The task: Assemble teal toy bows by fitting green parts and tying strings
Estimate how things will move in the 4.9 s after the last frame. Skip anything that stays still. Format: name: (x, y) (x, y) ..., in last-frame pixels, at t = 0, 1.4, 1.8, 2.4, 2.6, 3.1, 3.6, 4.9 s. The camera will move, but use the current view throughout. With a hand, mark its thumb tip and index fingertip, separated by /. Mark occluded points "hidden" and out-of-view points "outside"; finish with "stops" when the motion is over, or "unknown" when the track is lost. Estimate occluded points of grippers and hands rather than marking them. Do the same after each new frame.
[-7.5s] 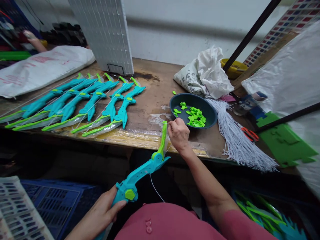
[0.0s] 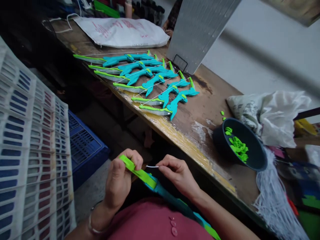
teal toy bow with green tips: (173, 199) hidden (160, 201) (167, 198) (169, 198) (172, 197) stops
white string: (153, 167) (137, 167) (206, 175) (215, 179) (214, 179) (223, 191) (219, 186) (225, 192)
right hand: (159, 166)/(156, 169) (146, 179)/(138, 164) (152, 158)/(149, 162) (160, 155)/(156, 161) (155, 157)/(156, 157) (156, 154)/(157, 157) (161, 155)/(160, 163) (157, 157)/(154, 164)

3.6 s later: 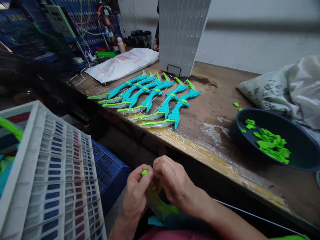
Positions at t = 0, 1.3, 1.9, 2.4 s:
teal toy bow with green tips: (180, 222) (180, 220) (181, 223) (192, 234)
white string: (227, 206) (239, 214) (224, 206) (242, 227)
right hand: (159, 175)/(159, 184) (156, 177)/(157, 184) (164, 169)/(162, 176) (178, 167)/(173, 174)

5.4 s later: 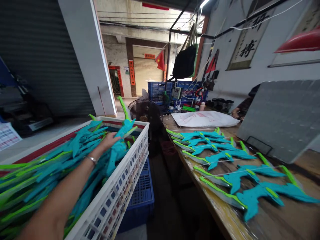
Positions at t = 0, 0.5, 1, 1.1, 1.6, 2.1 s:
teal toy bow with green tips: (116, 145) (121, 118) (225, 168) (242, 210) outside outside
left hand: (125, 136)/(124, 138) (131, 106)/(132, 104) (231, 157)/(231, 156) (244, 193)/(244, 193) outside/(276, 234) outside

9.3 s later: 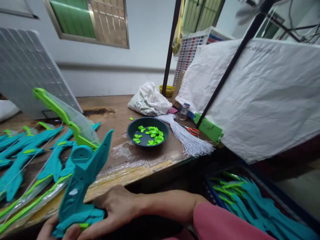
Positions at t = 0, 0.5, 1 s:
teal toy bow with green tips: (78, 219) (94, 214) (108, 210)
small green plastic cap: (82, 227) (96, 218) (107, 211)
white string: hidden (181, 141) (169, 143)
right hand: outside/(100, 228) (180, 147)/(181, 149) (168, 156)/(168, 160)

